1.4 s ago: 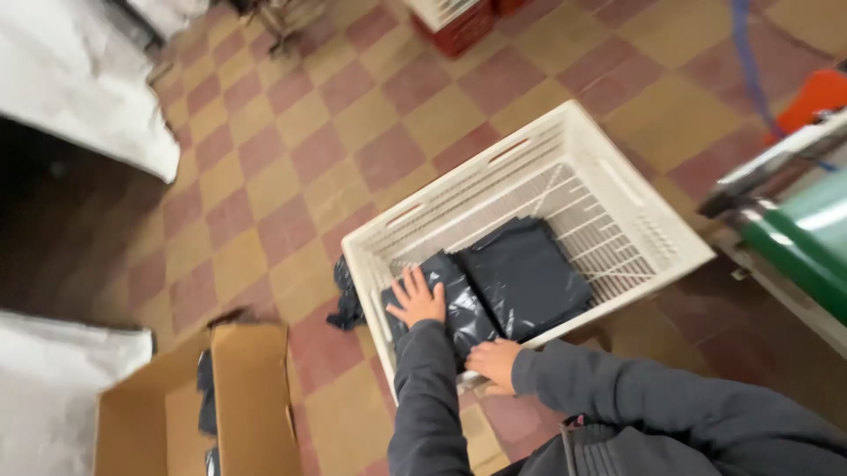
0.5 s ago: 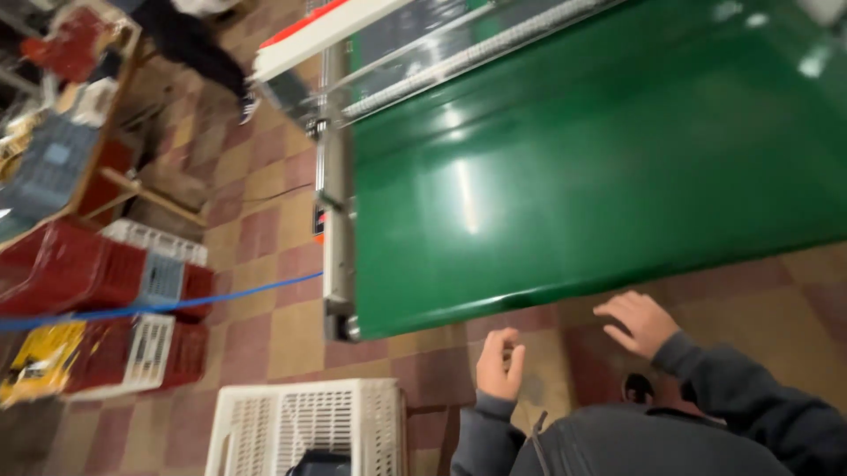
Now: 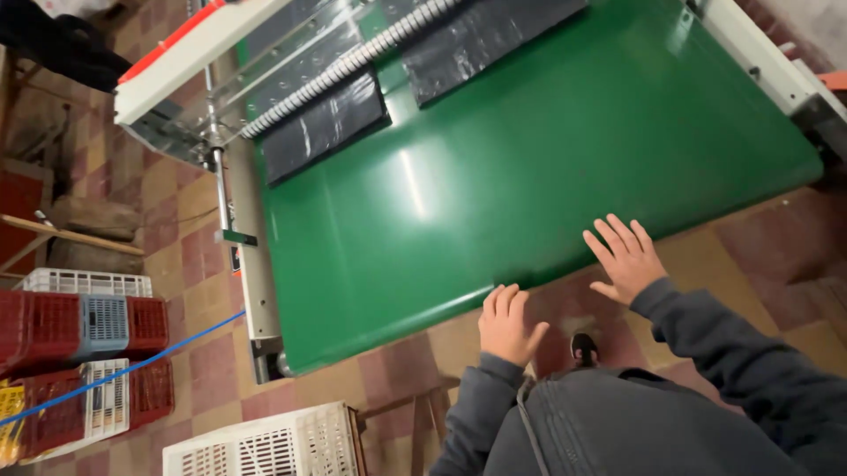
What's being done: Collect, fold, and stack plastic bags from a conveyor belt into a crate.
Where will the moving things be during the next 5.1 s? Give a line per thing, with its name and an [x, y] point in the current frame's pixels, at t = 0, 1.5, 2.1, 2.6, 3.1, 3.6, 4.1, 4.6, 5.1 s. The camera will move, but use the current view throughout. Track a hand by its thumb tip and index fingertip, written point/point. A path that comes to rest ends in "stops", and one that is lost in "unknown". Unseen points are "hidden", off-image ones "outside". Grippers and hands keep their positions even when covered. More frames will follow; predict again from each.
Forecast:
black plastic bag: [483, 40] [585, 203] [560, 180] [543, 164] [555, 177] [568, 165] [613, 175] [604, 167] [604, 167]
black plastic bag: [322, 119] [322, 119] [322, 119] [322, 119] [322, 119] [322, 119] [322, 119] [322, 119] [351, 257]
left hand: [544, 326]/[525, 295] [479, 249]/[478, 242] [447, 175]/[436, 191] [508, 148]/[499, 141] [423, 185]/[455, 182] [520, 267]/[510, 259] [525, 163]/[545, 188] [471, 224]/[466, 226] [343, 368]/[329, 361]
right hand: [597, 284]/[585, 234] [807, 122]/[809, 103] [548, 50]/[553, 45] [527, 54]/[527, 43] [654, 152]/[628, 153] [554, 247]/[536, 207] [661, 223]/[659, 233] [667, 217]/[680, 215] [476, 336]/[486, 325]

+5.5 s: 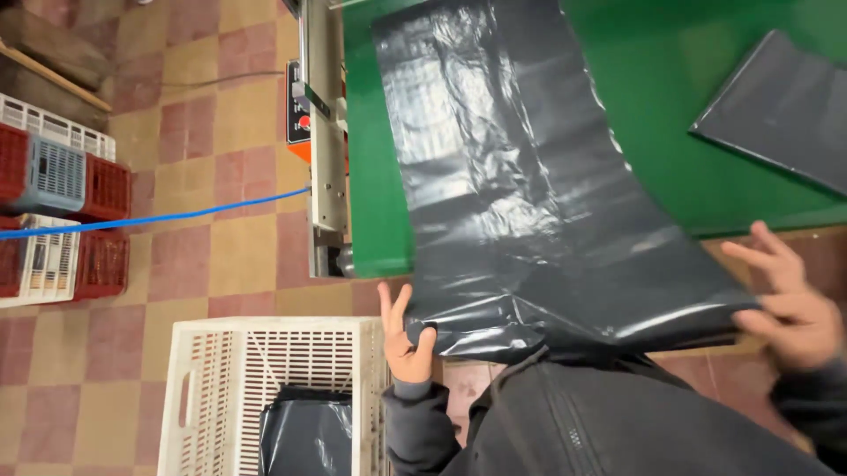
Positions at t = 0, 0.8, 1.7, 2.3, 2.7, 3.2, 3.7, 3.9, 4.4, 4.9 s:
black plastic bag: [783, 112] [783, 112] [783, 112] [783, 112] [783, 112] [783, 112] [769, 134] [764, 141] [776, 150] [587, 211]
black plastic bag: [523, 198] [511, 130] [515, 118] [531, 148] [556, 171] [566, 167] [838, 85] outside outside [586, 247]
left hand: [430, 325]/[416, 336] [424, 146]/[407, 132] [395, 118]/[431, 127] [462, 247]/[457, 244] [501, 161]/[517, 172] [503, 163]/[486, 165] [701, 84]/[682, 82] [738, 76]/[714, 85] [780, 83]/[753, 80] [555, 250]/[527, 204]
right hand: [735, 310]/[744, 330] [565, 39]/[570, 30] [594, 105]/[582, 117] [515, 240]/[495, 204] [587, 220]/[582, 229] [592, 196]/[587, 208] outside outside outside unknown

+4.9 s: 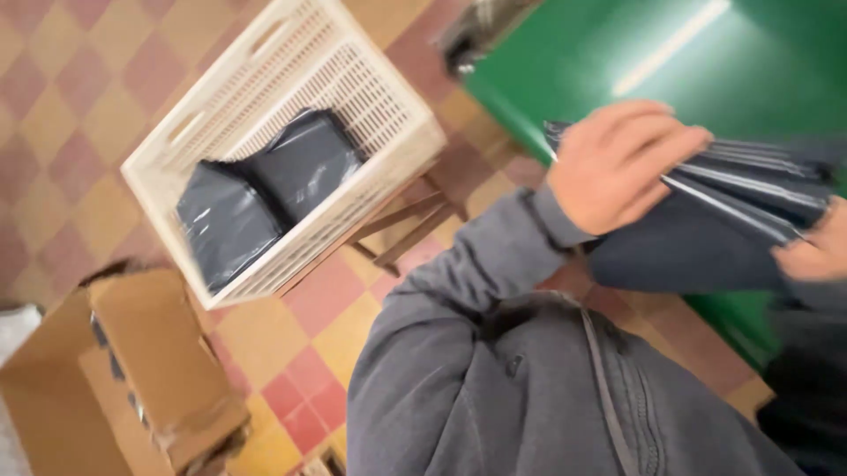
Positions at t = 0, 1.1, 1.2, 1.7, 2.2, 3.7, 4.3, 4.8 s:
black plastic bag: [701, 225] [372, 192] hidden hidden hidden hidden hidden hidden
black plastic bag: [701, 212] [311, 167] [324, 167] [329, 156] [312, 156] hidden hidden hidden
left hand: [666, 196]/[696, 142] [314, 190]/[294, 139] [317, 191]/[300, 143] [314, 170]/[296, 128] [441, 187]/[445, 172] [667, 312]/[725, 290] [707, 306]/[716, 309] outside

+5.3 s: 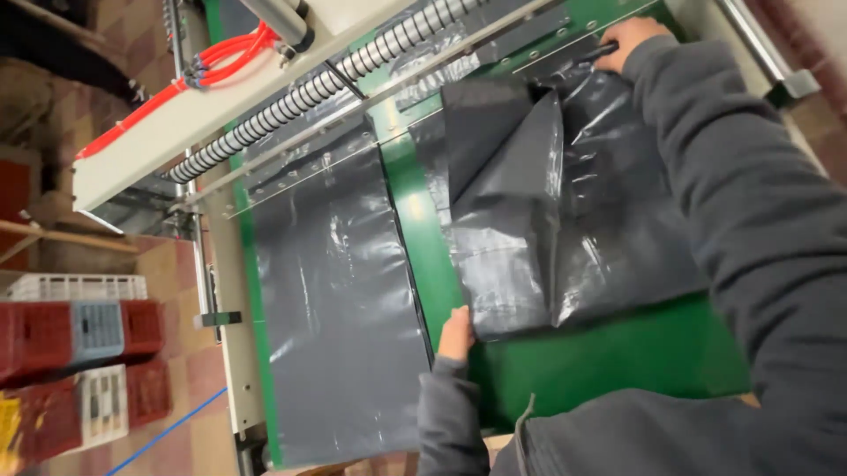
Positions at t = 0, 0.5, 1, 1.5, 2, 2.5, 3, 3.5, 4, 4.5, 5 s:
black plastic bag: [576, 212] [546, 227] [547, 235] [534, 239] [544, 272] [560, 274] [599, 292] [639, 269] [606, 267] stops
black plastic bag: [337, 304] [337, 304] [337, 304] [337, 304] [337, 304] [337, 304] [337, 304] [337, 304] [337, 304] [356, 425] [389, 314]
left hand: [453, 309]/[475, 318] [474, 353]/[469, 362] [483, 307]/[456, 298] [479, 235]/[496, 213] [415, 276]/[423, 279] [528, 301]/[489, 269] [583, 371]/[582, 373] [563, 274]/[551, 273] [374, 456]/[367, 458] outside [269, 382]/[274, 363]
right hand: [595, 67]/[598, 49] [559, 93]/[553, 81] [530, 115]/[526, 76] [532, 128]/[528, 120] [667, 303]/[633, 288] [541, 253]/[549, 217] [604, 387]/[581, 370] [691, 312]/[695, 313] [519, 422]/[528, 414] outside [473, 238]/[470, 235]

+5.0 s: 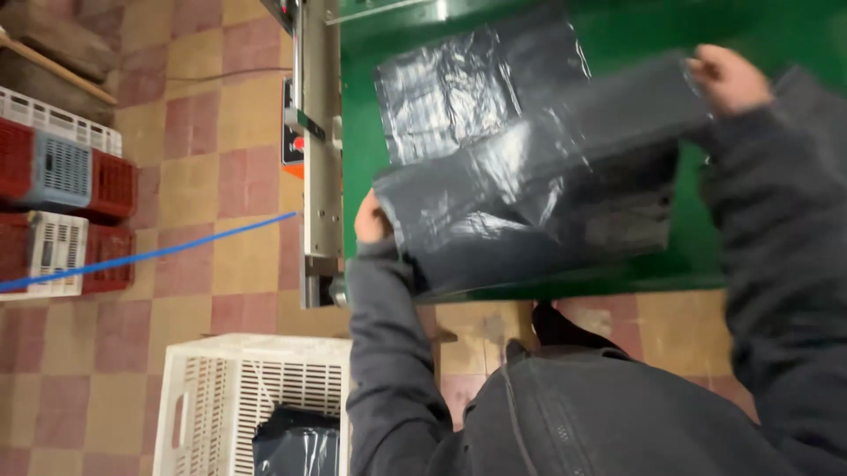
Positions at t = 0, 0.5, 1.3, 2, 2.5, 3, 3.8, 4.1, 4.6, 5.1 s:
black plastic bag: [775, 168] [775, 168] [775, 168] [775, 168] [775, 168] [775, 168] [775, 168] [762, 160] [730, 173] [656, 188]
black plastic bag: [523, 172] [514, 156] [508, 165] [547, 201] [533, 200] [541, 225] [586, 215] [800, 138] [782, 152] [654, 187]
left hand: [389, 204]/[396, 187] [427, 160]/[408, 142] [446, 177]/[438, 174] [480, 313]/[472, 290] [488, 302]/[469, 280] [517, 306]/[503, 303] [561, 203]/[547, 194] [765, 101]/[727, 107] [764, 106]/[722, 94] [668, 221]/[649, 186]
right hand: [691, 82]/[692, 75] [567, 36]/[582, 15] [593, 120]/[583, 127] [504, 283]/[492, 242] [491, 260]/[481, 246] [535, 303]/[515, 274] [628, 233]/[625, 232] outside outside [716, 182]/[710, 152]

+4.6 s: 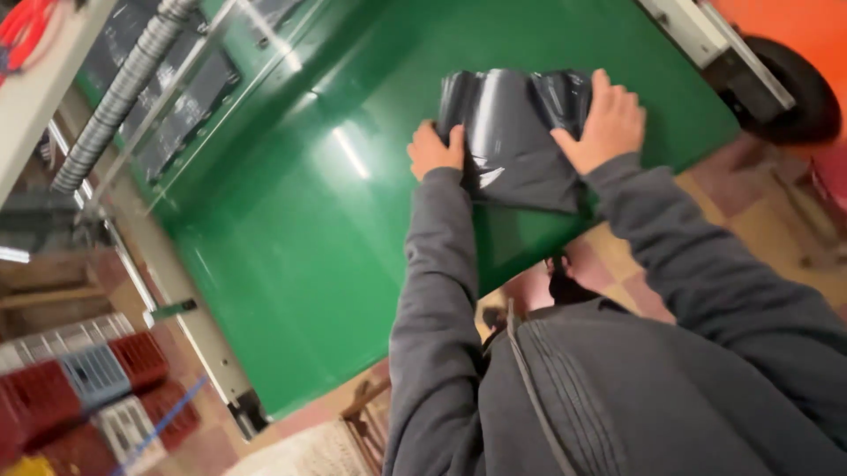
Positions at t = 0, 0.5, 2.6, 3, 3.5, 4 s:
black plastic bag: [519, 145] [443, 206] hidden hidden hidden hidden
black plastic bag: [516, 136] [384, 299] hidden hidden hidden hidden
black plastic bag: hidden hidden [406, 142] [406, 142] [506, 259] [471, 150]
left hand: [460, 127]/[434, 124] [323, 374]/[308, 345] unknown
right hand: [555, 130]/[603, 72] [434, 236]/[417, 214] [523, 288]/[515, 249] [593, 251]/[576, 216] [781, 298]/[767, 287] outside

